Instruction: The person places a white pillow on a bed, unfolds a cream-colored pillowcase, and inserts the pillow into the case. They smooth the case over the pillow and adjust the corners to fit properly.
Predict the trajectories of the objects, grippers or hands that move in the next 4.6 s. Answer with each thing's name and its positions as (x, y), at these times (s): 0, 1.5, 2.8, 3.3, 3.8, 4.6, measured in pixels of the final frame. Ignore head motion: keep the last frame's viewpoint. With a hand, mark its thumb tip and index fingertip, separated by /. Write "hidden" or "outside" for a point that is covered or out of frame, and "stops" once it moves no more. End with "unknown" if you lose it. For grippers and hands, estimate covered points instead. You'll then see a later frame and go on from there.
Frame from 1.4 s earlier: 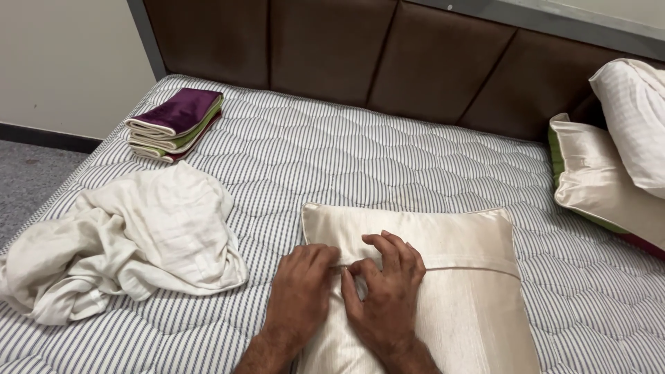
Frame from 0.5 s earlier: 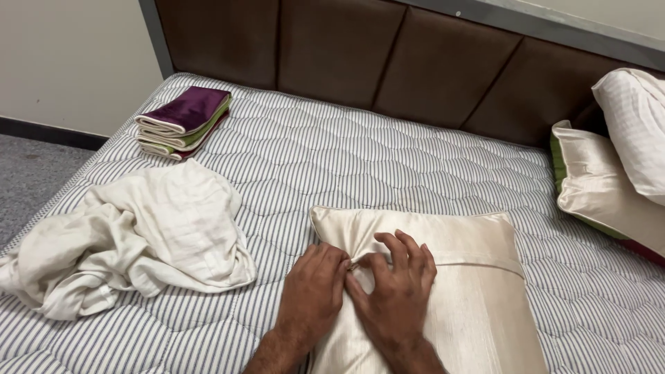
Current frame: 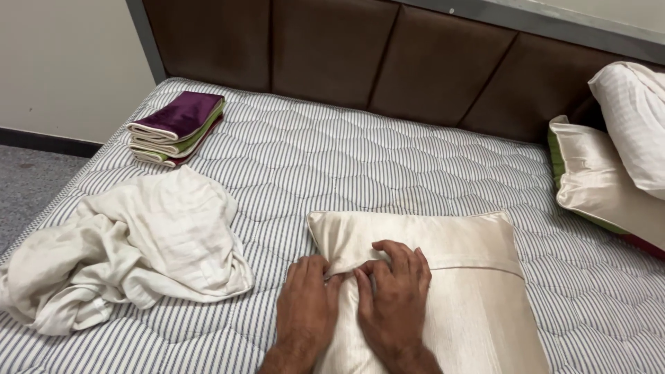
left hand: (341, 277)/(325, 265) (365, 290)/(368, 268) (399, 302)/(391, 267) (398, 303)/(397, 259) (411, 299)/(411, 261) (425, 286)/(416, 251)
right hand: (360, 274)/(366, 269) (393, 270)/(402, 271) (419, 269)/(425, 264) (426, 267)/(435, 258) (429, 271)/(435, 265) (449, 271)/(456, 266)

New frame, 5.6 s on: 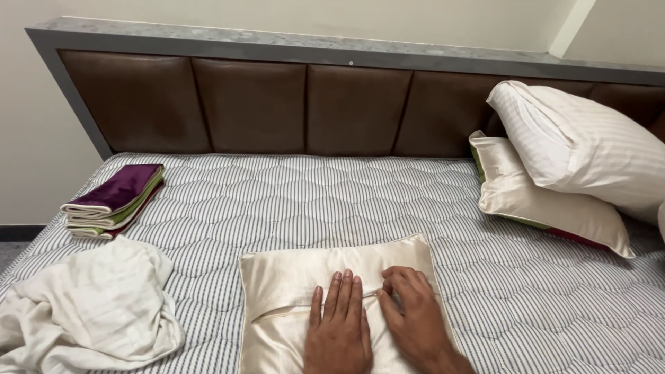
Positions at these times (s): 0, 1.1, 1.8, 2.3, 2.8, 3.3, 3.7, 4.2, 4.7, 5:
cream satin pillowcase: (345, 319) (348, 310) (341, 309) (342, 307) (335, 309) stops
left hand: (362, 312)/(353, 279) (374, 321)/(370, 286) (382, 308)/(375, 275) (386, 310)/(379, 274) (398, 306)/(385, 280) (393, 316)/(391, 279) (401, 309)/(396, 275) (399, 321)/(396, 282) (403, 320)/(402, 286) (404, 321)/(405, 284)
right hand: (384, 292)/(386, 280) (392, 292)/(398, 294) (389, 298)/(392, 293) (400, 295)/(404, 298) (402, 295)/(403, 291) (403, 296)/(406, 296) (407, 296)/(407, 293) (408, 299)/(410, 299) (412, 294)/(414, 295) (413, 295)/(415, 296)

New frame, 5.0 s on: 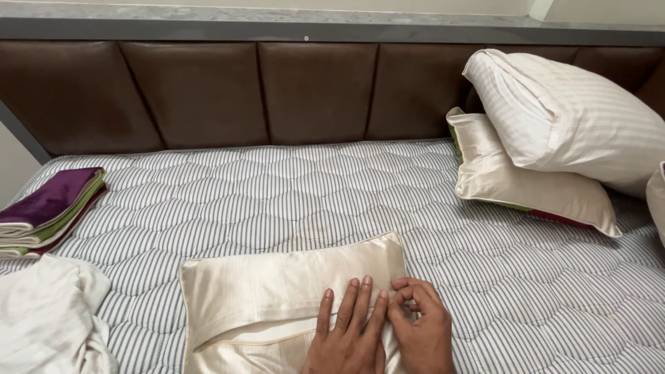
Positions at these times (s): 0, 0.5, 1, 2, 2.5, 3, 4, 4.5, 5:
white pillow insert: (270, 332) (270, 332) (270, 332) (270, 332) (270, 332) (270, 332) (270, 332) (270, 332) (327, 289)
left hand: (379, 334)/(379, 292) (390, 316)/(381, 292) (386, 323)/(382, 285) (394, 322)/(393, 289) (395, 325)/(392, 287) (398, 326)/(399, 292) (402, 330)/(399, 293) (372, 330)/(368, 316) (324, 290)/(304, 257)
right hand: (390, 302)/(392, 304) (391, 303)/(396, 303) (394, 302)/(400, 305) (406, 304)/(407, 299) (404, 303)/(408, 305) (406, 302)/(408, 302) (412, 301)/(416, 302) (410, 302)/(415, 303) (386, 316)/(371, 298)

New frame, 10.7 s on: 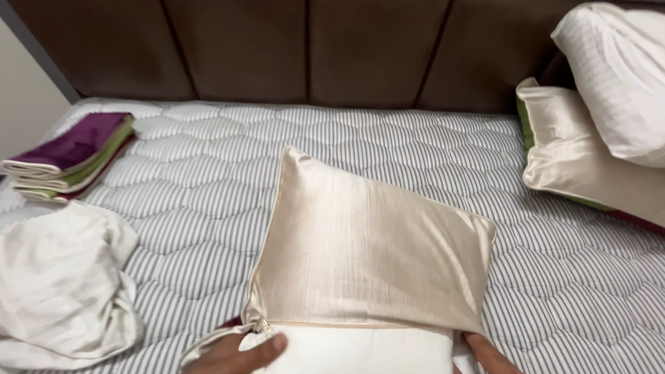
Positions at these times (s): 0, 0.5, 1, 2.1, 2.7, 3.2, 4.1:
cream satin pillowcase: (369, 258) (369, 270) (371, 254) (327, 253) (325, 260) (316, 255) (321, 249)
white pillow insert: (359, 353) (384, 354) (361, 364) (395, 333) (376, 352) (370, 344) (323, 342)
right hand: (470, 353)/(464, 322) (465, 337)/(468, 304) (442, 343)/(463, 319) outside/(331, 360) (371, 369)/(348, 324) unknown

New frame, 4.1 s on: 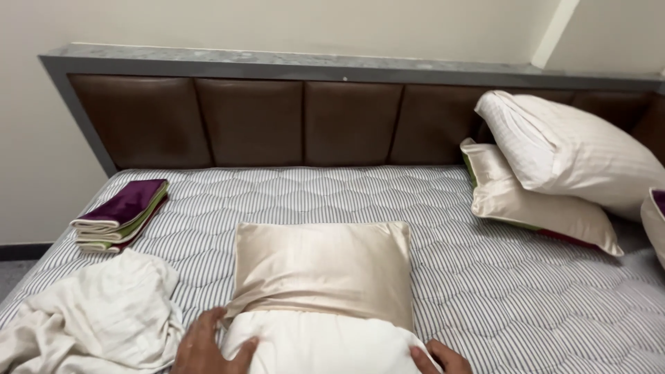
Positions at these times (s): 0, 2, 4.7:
cream satin pillowcase: (323, 270) (307, 274) (320, 279)
white pillow insert: (327, 346) (378, 332) (355, 341)
left hand: (254, 342)/(229, 316) (390, 239)/(382, 234) (248, 285)/(227, 269)
right hand: (418, 347)/(425, 361) (422, 360)/(423, 354) (353, 368)/(344, 346)

